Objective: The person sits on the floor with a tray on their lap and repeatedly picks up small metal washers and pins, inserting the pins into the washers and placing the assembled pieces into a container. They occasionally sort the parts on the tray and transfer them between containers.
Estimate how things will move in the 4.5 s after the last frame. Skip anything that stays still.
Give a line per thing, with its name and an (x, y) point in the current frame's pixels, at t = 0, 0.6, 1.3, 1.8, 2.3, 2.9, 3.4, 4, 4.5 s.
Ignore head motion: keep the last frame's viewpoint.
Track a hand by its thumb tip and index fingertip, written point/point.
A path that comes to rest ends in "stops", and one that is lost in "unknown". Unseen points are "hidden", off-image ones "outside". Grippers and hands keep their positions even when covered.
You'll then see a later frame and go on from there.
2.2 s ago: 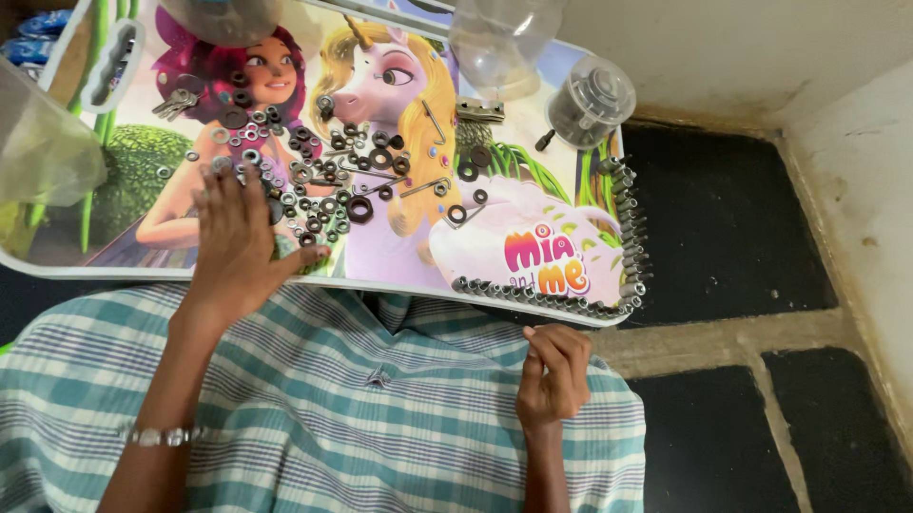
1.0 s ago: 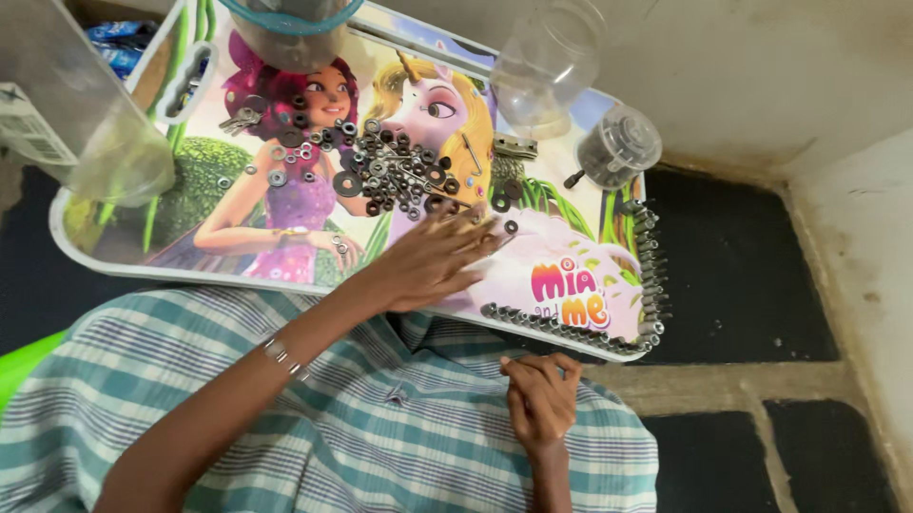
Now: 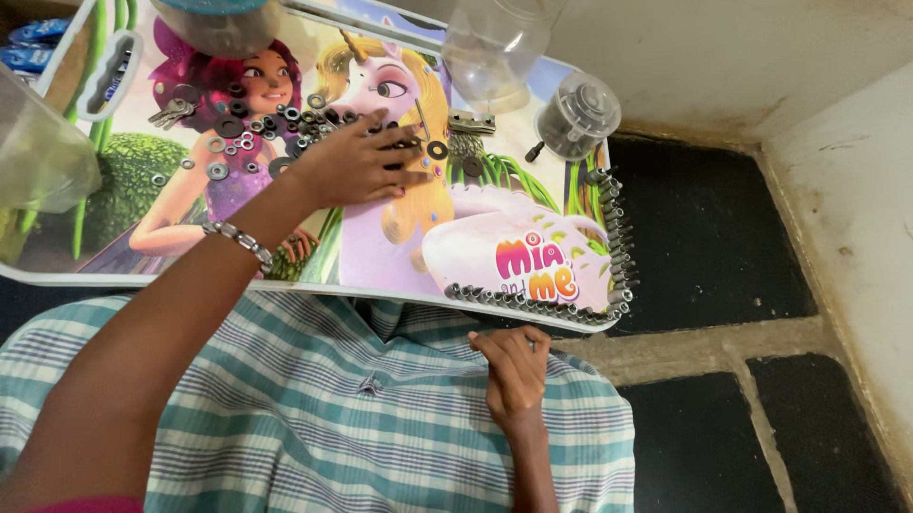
long steel nail: hidden hidden (385, 179) hidden hidden (459, 187) (507, 211) (509, 214) hidden
left hand: (402, 196)/(428, 172) (261, 194)/(270, 182) (238, 176)/(250, 173) (244, 182)/(256, 171) (245, 185)/(247, 173) (241, 180)/(244, 172) (248, 182)/(250, 176) (229, 174)/(237, 166) (237, 182)/(248, 175)
right hand: (491, 354)/(476, 333) (460, 352)/(445, 333) (389, 209)/(393, 193) (353, 200)/(357, 197) (382, 172)/(364, 162) (461, 217)/(470, 213) (509, 220)/(517, 226) (512, 206)/(523, 216) (411, 163)/(418, 161)

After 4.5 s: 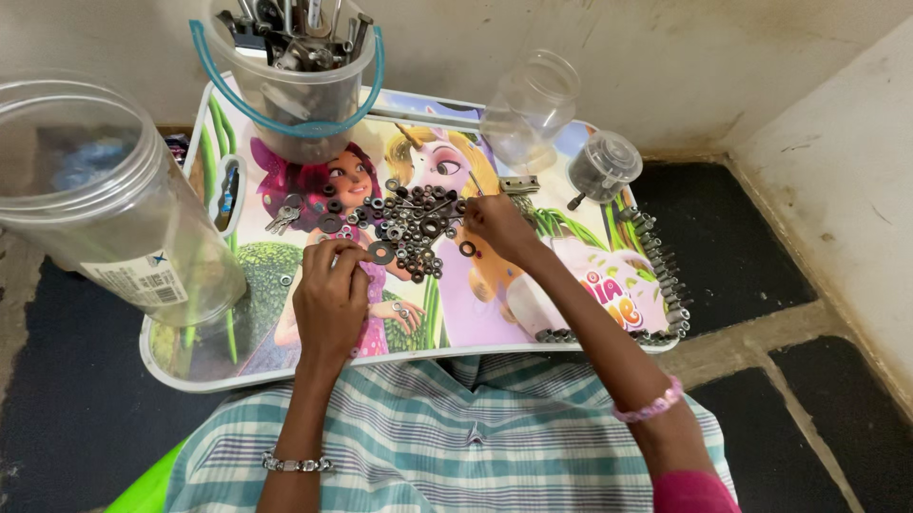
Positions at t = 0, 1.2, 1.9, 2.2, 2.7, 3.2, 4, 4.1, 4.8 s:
long steel nail: (476, 188) (588, 244) (562, 256) stops
long steel nail: (439, 206) (439, 206) (439, 206) (439, 206) (439, 206) (439, 206) (439, 206) (441, 207) (467, 228)
right hand: (468, 224)/(473, 221) (596, 223)/(605, 225) (573, 235)/(576, 234) (568, 236)/(572, 233) (552, 238)/(565, 235) (562, 227)/(578, 218) (485, 221)/(481, 211) (470, 223)/(462, 208) (484, 229)/(484, 221)

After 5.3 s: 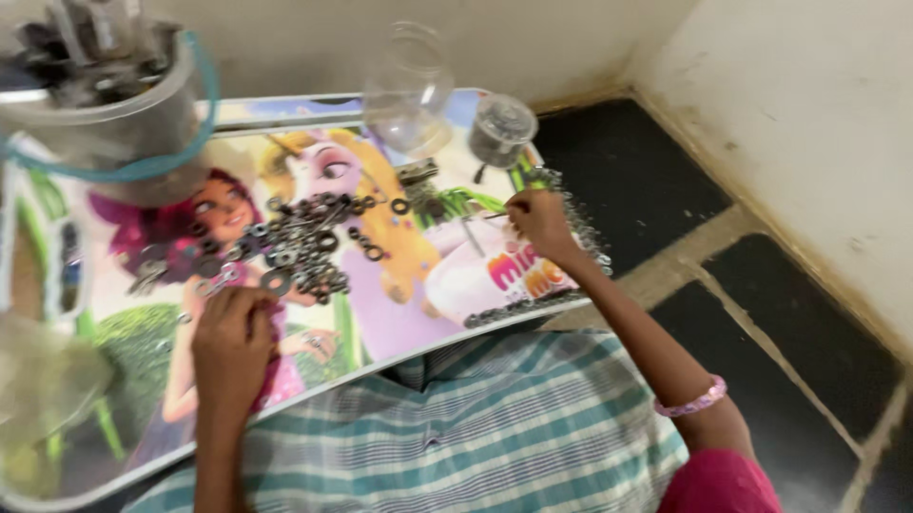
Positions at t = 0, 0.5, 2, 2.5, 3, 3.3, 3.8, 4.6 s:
long steel nail: (494, 215) (484, 242) (475, 242) stops
long steel nail: (373, 184) (373, 184) (373, 184) (373, 184) (373, 184) (373, 184) (373, 184) (460, 165)
right hand: (510, 208)/(505, 205) (502, 246)/(502, 248) (476, 230)/(468, 229) unknown

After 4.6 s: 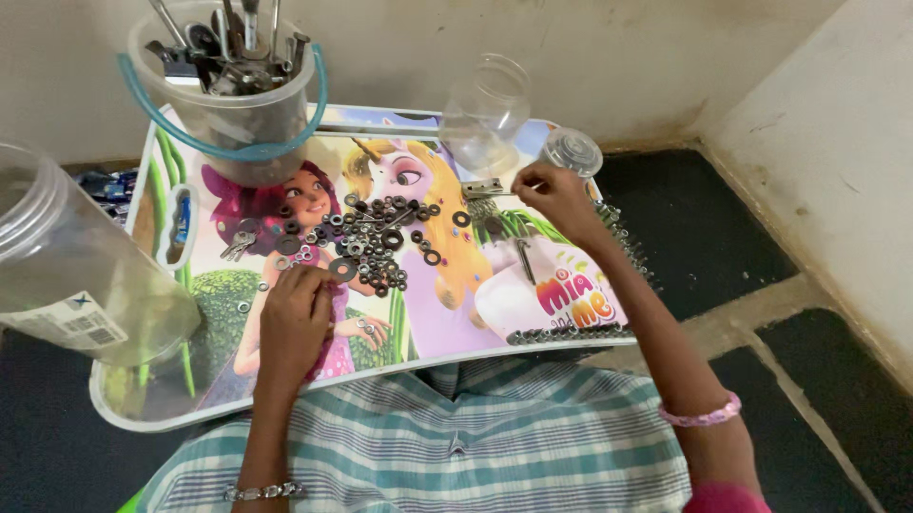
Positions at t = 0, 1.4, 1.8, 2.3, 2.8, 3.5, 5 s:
long steel nail: (522, 190) (529, 257) (525, 257) (529, 254) (525, 256) (526, 260) (528, 262)
right hand: (517, 191)/(517, 190) (535, 265)/(534, 258) (537, 261)/(529, 253) (543, 248)/(532, 238) (539, 250)/(529, 241) (541, 249)/(534, 247) (393, 218)/(388, 213)

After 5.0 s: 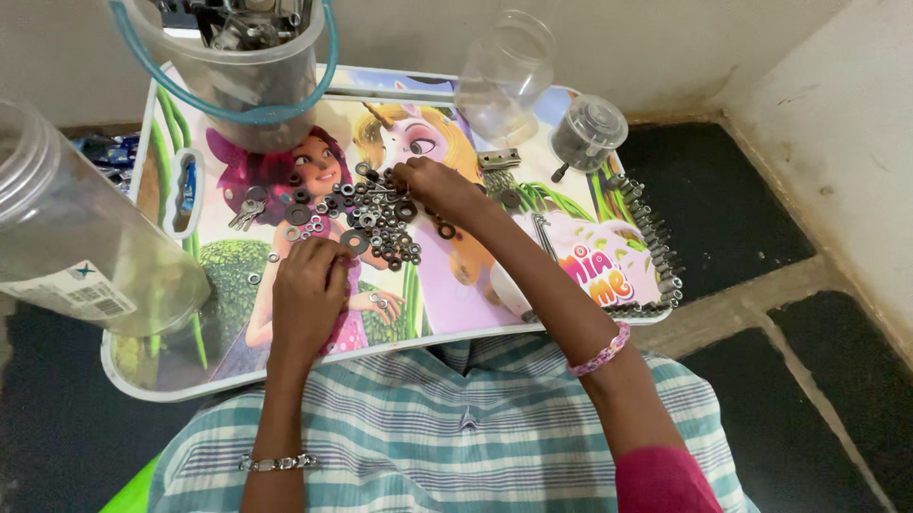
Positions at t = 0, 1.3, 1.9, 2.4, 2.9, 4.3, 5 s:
long steel nail: (398, 190) (551, 242) (550, 238) (550, 236) (551, 246) stops
right hand: (407, 189)/(402, 183) (557, 243)/(557, 246) (555, 236)/(551, 237) (561, 231)/(549, 232) (558, 215)/(549, 216) (507, 180)/(505, 174) (398, 195)/(393, 186)

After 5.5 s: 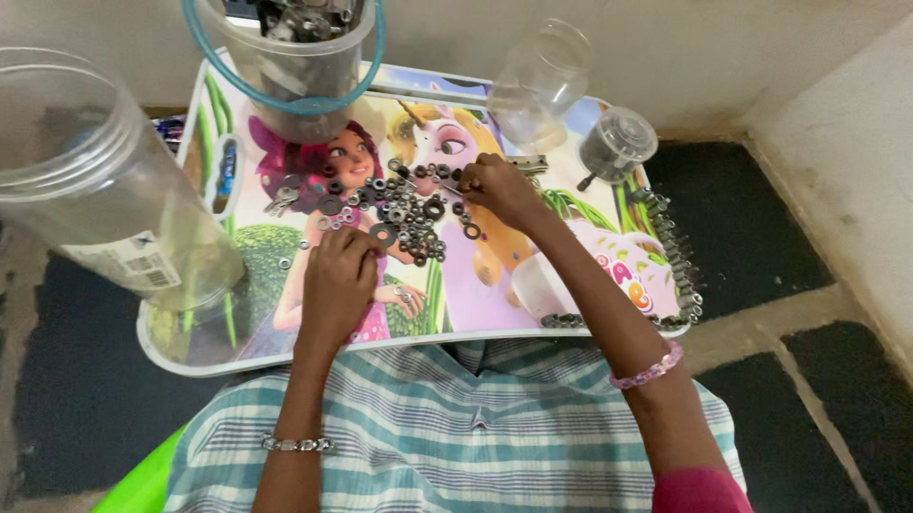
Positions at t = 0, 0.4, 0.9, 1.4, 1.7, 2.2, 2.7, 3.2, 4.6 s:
short thin silver pin: (449, 190) (441, 191) (452, 194) (716, 174) (685, 158) (646, 155) (653, 161) hidden hidden
small round clear plastic lid: (626, 135) (626, 135) (626, 135) (626, 135) (606, 147) (611, 141) (632, 129) (634, 118) hidden
left hand: (371, 256)/(375, 253) (366, 258)/(374, 255) (366, 258)/(374, 255) (522, 213)/(534, 197) (606, 171)/(607, 145) (611, 173)/(610, 147) (613, 134)/(614, 122) (643, 106)/(648, 75) (358, 323)/(363, 320)
right hand: (468, 197)/(469, 187) (453, 199)/(457, 186) (466, 190)/(470, 184) (725, 177)/(721, 168) (701, 165)/(696, 158) (660, 158)/(653, 157) (666, 162)/(662, 160) (675, 162)/(668, 147) (489, 160)/(487, 154)

